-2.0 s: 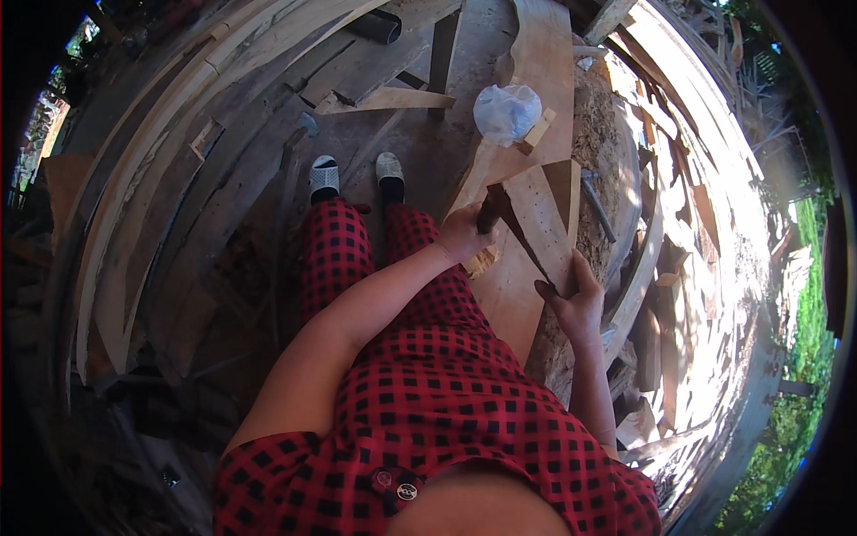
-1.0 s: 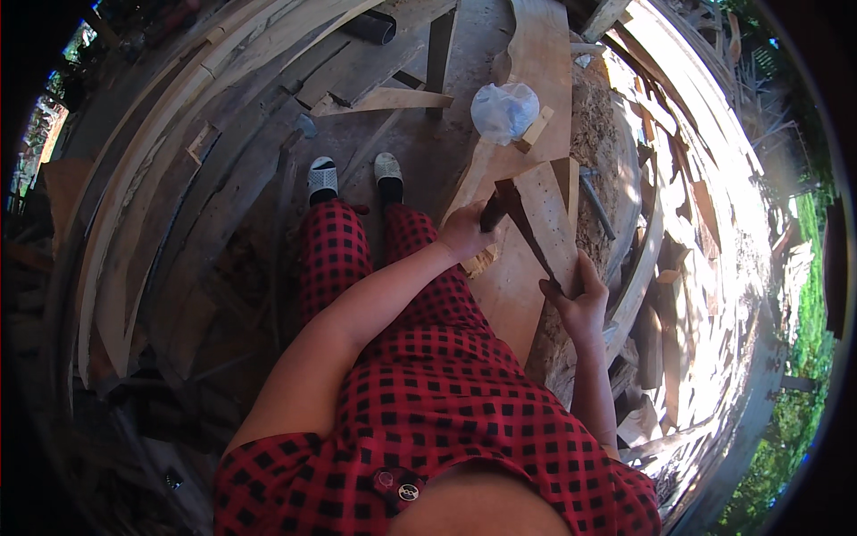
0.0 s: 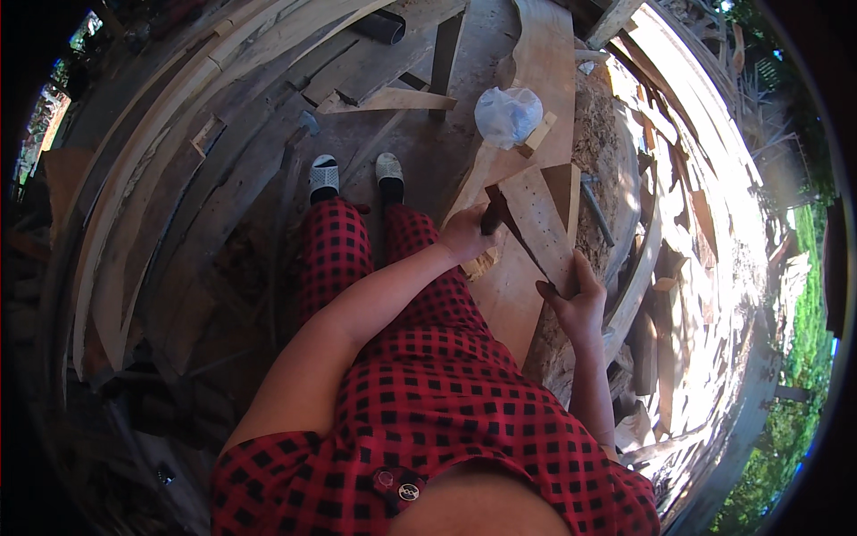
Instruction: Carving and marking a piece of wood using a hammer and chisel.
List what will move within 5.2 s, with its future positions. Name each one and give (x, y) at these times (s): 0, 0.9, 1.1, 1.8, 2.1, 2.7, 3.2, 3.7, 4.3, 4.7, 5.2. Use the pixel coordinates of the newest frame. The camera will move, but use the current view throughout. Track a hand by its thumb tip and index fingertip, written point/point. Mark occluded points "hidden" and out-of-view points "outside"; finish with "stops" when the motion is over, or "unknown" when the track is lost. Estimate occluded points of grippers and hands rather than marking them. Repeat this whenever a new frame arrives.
right hand: (542, 286)/(569, 250) (544, 283)/(575, 248) (545, 283)/(576, 248) (541, 281)/(570, 242) (538, 280)/(564, 242) (541, 284)/(566, 253) (536, 293)/(552, 263) (539, 293)/(570, 255) (537, 286)/(571, 250) (525, 286)/(550, 250) (523, 294)/(545, 260)

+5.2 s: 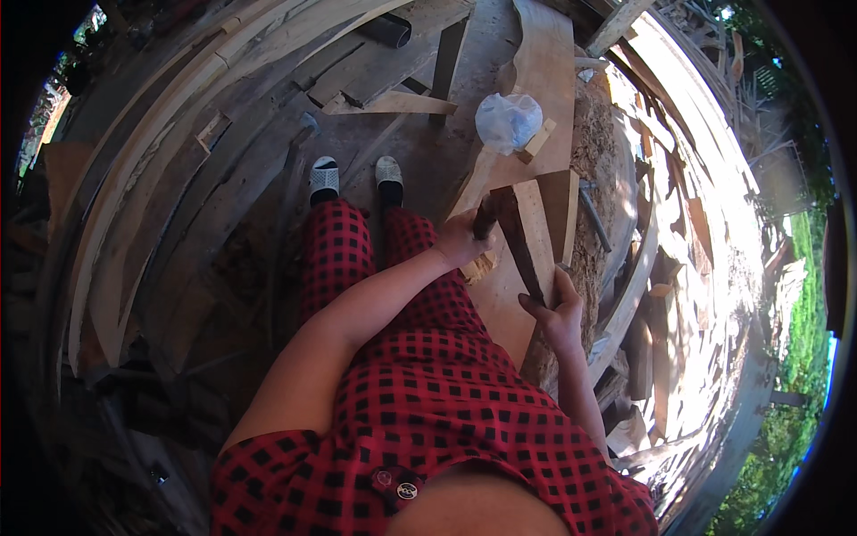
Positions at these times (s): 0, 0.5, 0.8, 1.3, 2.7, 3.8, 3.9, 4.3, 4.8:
tapered wooden mallet piece: (525, 234) (522, 233) (530, 231) (528, 234) (524, 271) (536, 280) stops
wooden-handled chisel: (482, 228) (488, 238) (493, 236) (476, 226) (389, 169) (374, 155) (376, 152) (395, 150) (411, 161)
small carved wooden block: (477, 265) (477, 265) (477, 265) (477, 265) (477, 265) (443, 194) (443, 184) (463, 187) (480, 227)
left hand: (490, 241)/(486, 225) (496, 242)/(499, 230) (499, 239)/(502, 227) (486, 240)/(478, 228) (414, 170)/(405, 173) (401, 160)/(391, 164) (402, 158)/(391, 161) (416, 158)/(405, 159) (438, 169)/(428, 170)
right hand: (523, 297)/(545, 264) (533, 298)/(562, 254) (542, 295)/(571, 254) (529, 291)/(550, 266) (487, 292)/(514, 257) (463, 210)/(478, 172) (463, 201)/(471, 163) (477, 206)/(492, 164) (475, 247)/(509, 213)

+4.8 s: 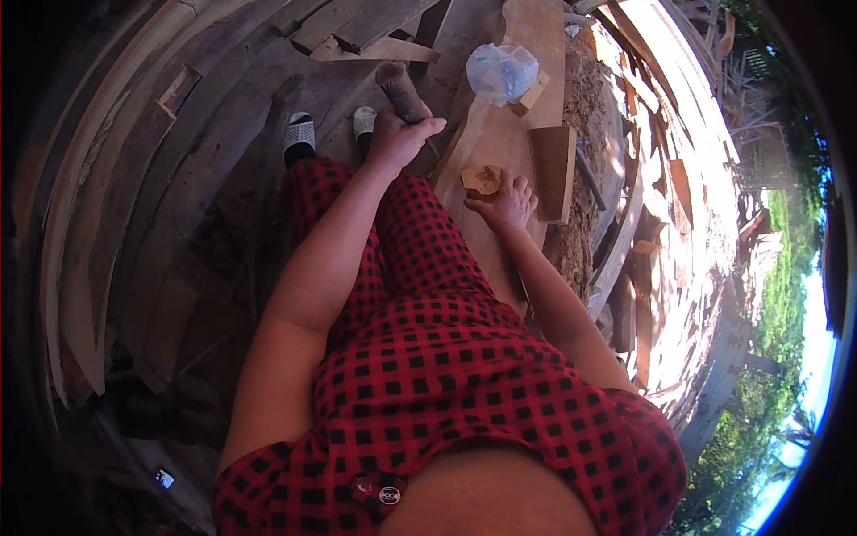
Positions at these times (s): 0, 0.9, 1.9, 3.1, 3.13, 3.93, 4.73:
tapered wooden mallet piece: (532, 239) (518, 228) (542, 190) (522, 124) (520, 112) (505, 237) (535, 179)
wooden-handled chisel: (410, 113) (479, 153) (481, 161) (475, 157) (473, 159) (459, 149) (491, 169)
small carved wooden block: (483, 184) (479, 201) stops
left hand: (440, 121)/(429, 123) (493, 168)/(487, 160) (491, 181)/(484, 176) (484, 177)/(479, 171) (483, 177)/(478, 171) (478, 167)/(475, 158) (494, 190)/(501, 179)
right hand: (471, 203)/(507, 168) (486, 245)/(506, 209) (543, 242)/(549, 232) (552, 201)/(569, 162) (552, 197)/(570, 158) (508, 261)/(514, 265) (564, 241)/(589, 205)

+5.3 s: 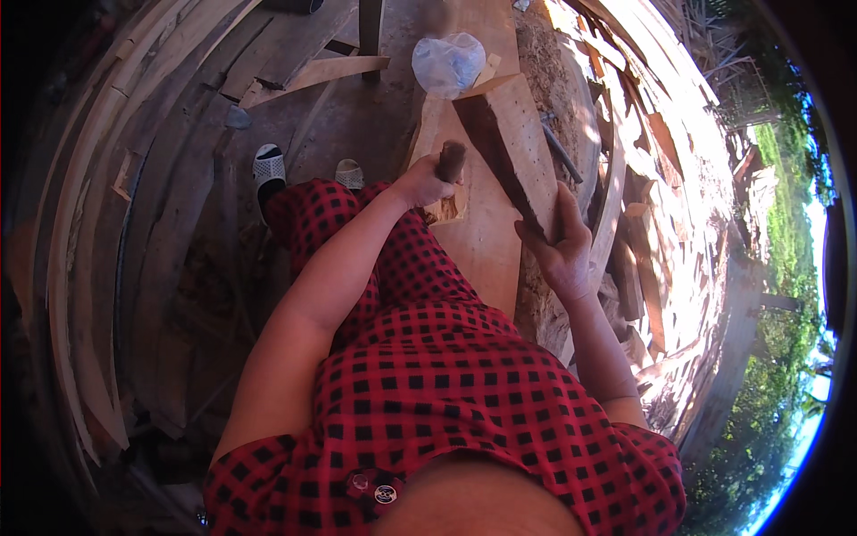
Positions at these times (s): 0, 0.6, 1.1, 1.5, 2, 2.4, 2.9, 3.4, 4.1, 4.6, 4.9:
tapered wooden mallet piece: (510, 147) (544, 145) (510, 140) (495, 165) (494, 215) (491, 211) (501, 216) (501, 263) (496, 213) (507, 214) (507, 207)
wooden-handled chisel: (447, 173) (437, 158) (447, 169) (417, 154) (376, 144) (379, 152) (359, 167) (390, 194) (364, 189) stops
left hand: (451, 190)/(456, 180) (452, 173)/(449, 163) (454, 186)/(457, 176) (433, 167)/(428, 159) (397, 141)/(396, 144) (387, 139)/(392, 148) (352, 153)/(373, 157) (386, 165)/(412, 178) (367, 158)/(382, 164) stops
right hand: (517, 225)/(545, 180) (540, 221)/(564, 184) (522, 222)/(554, 171) (494, 223)/(507, 205) (480, 257)/(498, 242) (480, 251)/(498, 233) (477, 256)/(498, 240) (469, 222)/(486, 178) (486, 252)/(502, 216) (492, 247)/(518, 214) (494, 238)/(521, 206)

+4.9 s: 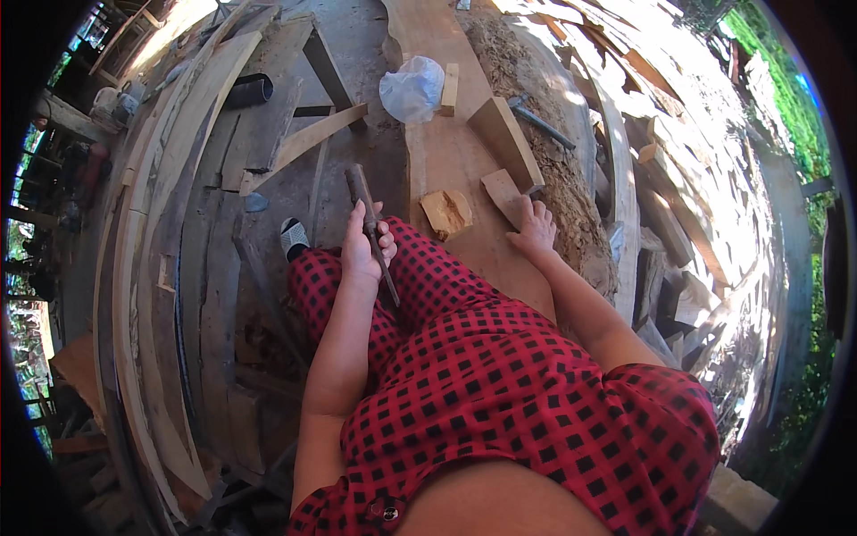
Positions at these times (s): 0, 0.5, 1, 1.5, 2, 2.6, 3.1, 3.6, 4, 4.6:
wooden-handled chisel: (370, 228) (368, 224) (364, 224) (356, 222) (346, 224) (355, 221) (392, 206) (396, 219) (426, 180) (535, 151)
small carved wooden block: (447, 213) (447, 213) (439, 210) (451, 81) (484, 98) stops
left hand: (354, 202)/(377, 205) (353, 202)/(375, 205) (350, 202)/(371, 203) (343, 204)/(365, 203) (332, 212)/(355, 211) (346, 202)/(367, 205) (373, 185)/(390, 189) (389, 188)/(413, 208) (347, 192)/(362, 192) (296, 313)/(315, 305)
right hand: (510, 234)/(524, 194) (480, 237)/(492, 198) (431, 241)/(443, 196) (457, 99)/(469, 86) (494, 74)/(488, 90) (500, 100)/(509, 99) (424, 222)/(423, 207) (430, 200)/(420, 172) (459, 189)/(466, 173) (548, 168)/(551, 162)

